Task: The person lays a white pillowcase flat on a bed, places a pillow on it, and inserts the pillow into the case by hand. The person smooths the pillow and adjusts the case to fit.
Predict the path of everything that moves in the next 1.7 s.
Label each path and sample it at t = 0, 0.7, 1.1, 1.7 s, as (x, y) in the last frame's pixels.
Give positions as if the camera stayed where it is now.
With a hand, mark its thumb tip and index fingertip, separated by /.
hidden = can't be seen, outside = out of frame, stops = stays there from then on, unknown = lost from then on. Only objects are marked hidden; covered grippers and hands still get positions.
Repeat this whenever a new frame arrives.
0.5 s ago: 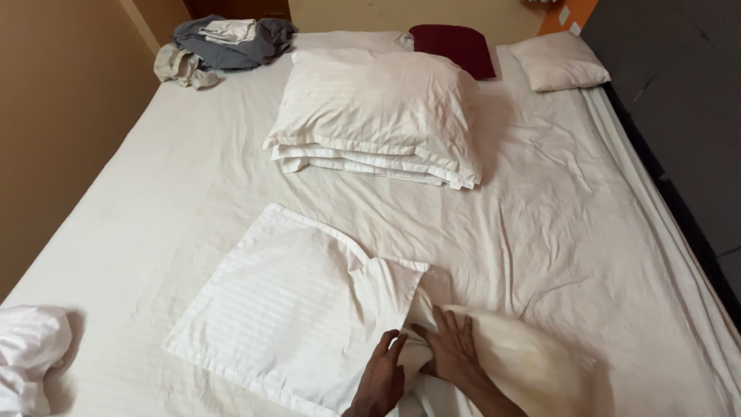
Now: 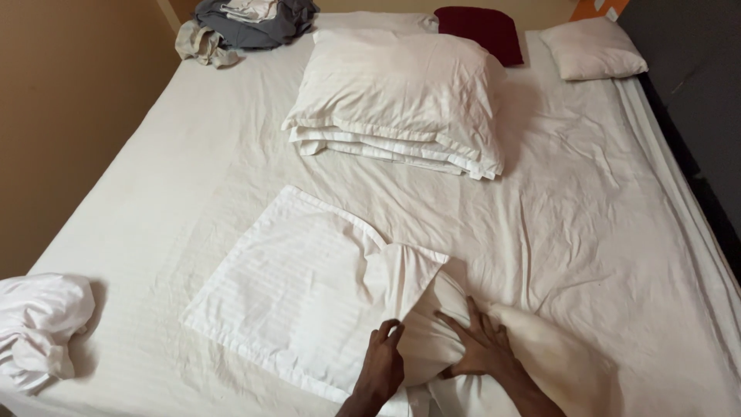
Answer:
cream bare pillow: (512, 356) (516, 362) (506, 351) (494, 368)
left hand: (389, 357)/(404, 330) (407, 366)/(425, 324) (406, 379)/(428, 343) (404, 396)/(409, 363)
right hand: (444, 371)/(443, 316) (448, 347)/(436, 319) (435, 351)/(437, 319) (427, 363)/(428, 328)

